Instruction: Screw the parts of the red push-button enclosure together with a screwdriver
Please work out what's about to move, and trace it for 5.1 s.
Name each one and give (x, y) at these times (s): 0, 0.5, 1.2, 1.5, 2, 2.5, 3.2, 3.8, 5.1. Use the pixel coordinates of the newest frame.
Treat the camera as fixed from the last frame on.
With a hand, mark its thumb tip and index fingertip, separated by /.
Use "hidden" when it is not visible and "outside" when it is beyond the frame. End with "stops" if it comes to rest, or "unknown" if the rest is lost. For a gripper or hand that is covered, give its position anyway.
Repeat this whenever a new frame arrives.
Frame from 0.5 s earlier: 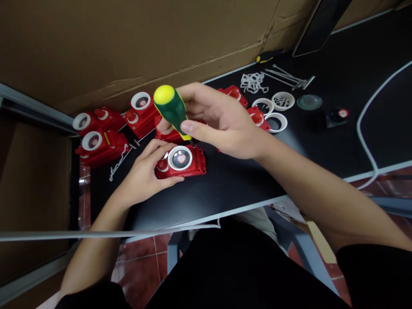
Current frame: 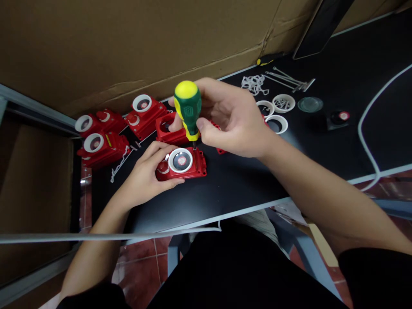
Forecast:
green and yellow screwdriver: (189, 113) (180, 114) (183, 111) (178, 115) (178, 127) (180, 113) (189, 113) (183, 108) (194, 91)
right hand: (187, 133)/(177, 118) (177, 139)/(170, 112) (174, 137)/(177, 116) (174, 145)/(176, 119) (175, 152)/(177, 127) (171, 147)/(168, 114) (169, 142)/(167, 115) (172, 136)/(171, 123) (186, 116)/(168, 78)

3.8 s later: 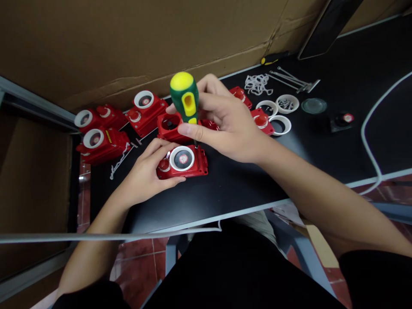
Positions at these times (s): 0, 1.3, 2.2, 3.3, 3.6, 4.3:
green and yellow screwdriver: (187, 105) (201, 86) (193, 101) (184, 114) (199, 99) (175, 109)
right hand: (175, 133)/(174, 120) (192, 111)/(174, 72) (187, 123)/(185, 98) (184, 143)/(182, 125) (180, 137)/(186, 124) (186, 138)/(181, 124)

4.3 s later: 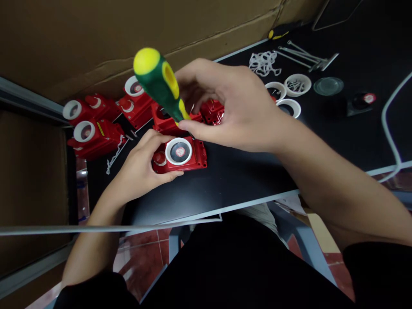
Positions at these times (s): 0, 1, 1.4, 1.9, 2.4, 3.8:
green and yellow screwdriver: (165, 92) (168, 86) (197, 116) (194, 139) (350, 30) hidden
red push-button enclosure with white ring: (180, 155) (180, 155) (180, 156) (178, 159) (181, 153) (180, 167)
left hand: (185, 171)/(177, 144) (184, 171)/(177, 145) (185, 173)/(176, 147) (184, 173)/(176, 147) (185, 169)/(176, 137) (188, 188)/(180, 151)
right hand: (180, 128)/(174, 110) (178, 123)/(171, 116) (199, 128)/(201, 127) (199, 140)/(201, 141) (318, 59)/(349, 60) (219, 162)/(213, 150)

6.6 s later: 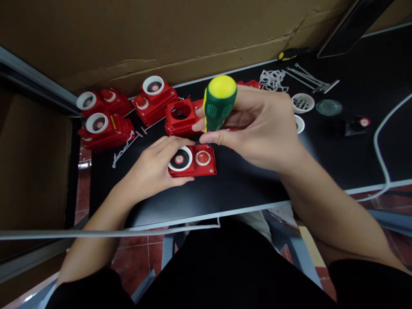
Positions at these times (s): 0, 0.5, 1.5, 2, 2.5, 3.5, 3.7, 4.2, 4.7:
green and yellow screwdriver: (217, 108) (211, 105) (209, 116) (212, 116) (208, 111) (209, 111) (209, 105) (212, 112) (220, 106)
right hand: (192, 146)/(203, 126) (197, 149)/(195, 129) (205, 150)/(209, 137) (188, 147)/(207, 134) (207, 142)/(193, 140) (192, 145)/(205, 135) (194, 139)/(207, 131) (193, 147)/(199, 135) (205, 151)/(201, 137)

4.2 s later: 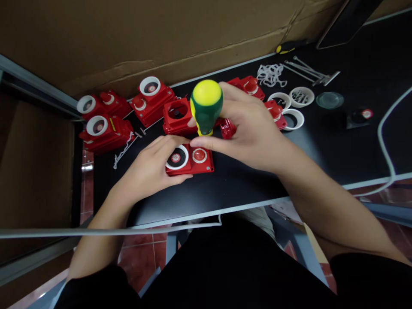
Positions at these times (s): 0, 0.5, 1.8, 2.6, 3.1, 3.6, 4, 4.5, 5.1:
green and yellow screwdriver: (206, 111) (213, 104) (222, 106) (216, 104) (222, 94) (224, 99) (242, 99) (242, 100) (223, 93)
right hand: (189, 146)/(195, 133) (200, 149)/(195, 136) (191, 148)/(199, 131) (197, 153)/(188, 124) (198, 147)/(196, 118) (201, 135)/(200, 126) (191, 131)/(198, 114) (196, 134)/(204, 122) (206, 135)/(200, 114)

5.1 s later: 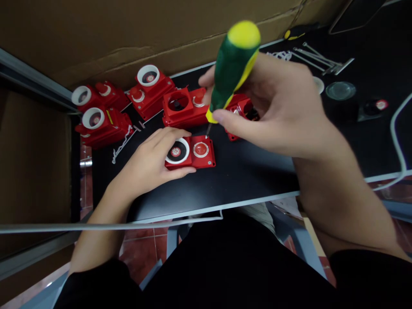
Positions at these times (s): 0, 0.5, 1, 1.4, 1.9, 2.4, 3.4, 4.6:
green and yellow screwdriver: (229, 77) (217, 71) outside hidden hidden (348, 155) outside (258, 121)
red push-button enclosure with white ring: (190, 153) (190, 153) (189, 154) (189, 153) (171, 158) (171, 158) (184, 156) (189, 153)
left hand: (199, 171)/(195, 141) (198, 170)/(194, 140) (197, 169)/(192, 140) (193, 169)/(189, 139) (268, 161)/(262, 139) (284, 156)/(280, 163) (181, 167)/(175, 138) (192, 166)/(191, 138)
right hand: (208, 127)/(202, 102) (210, 136)/(193, 89) unknown

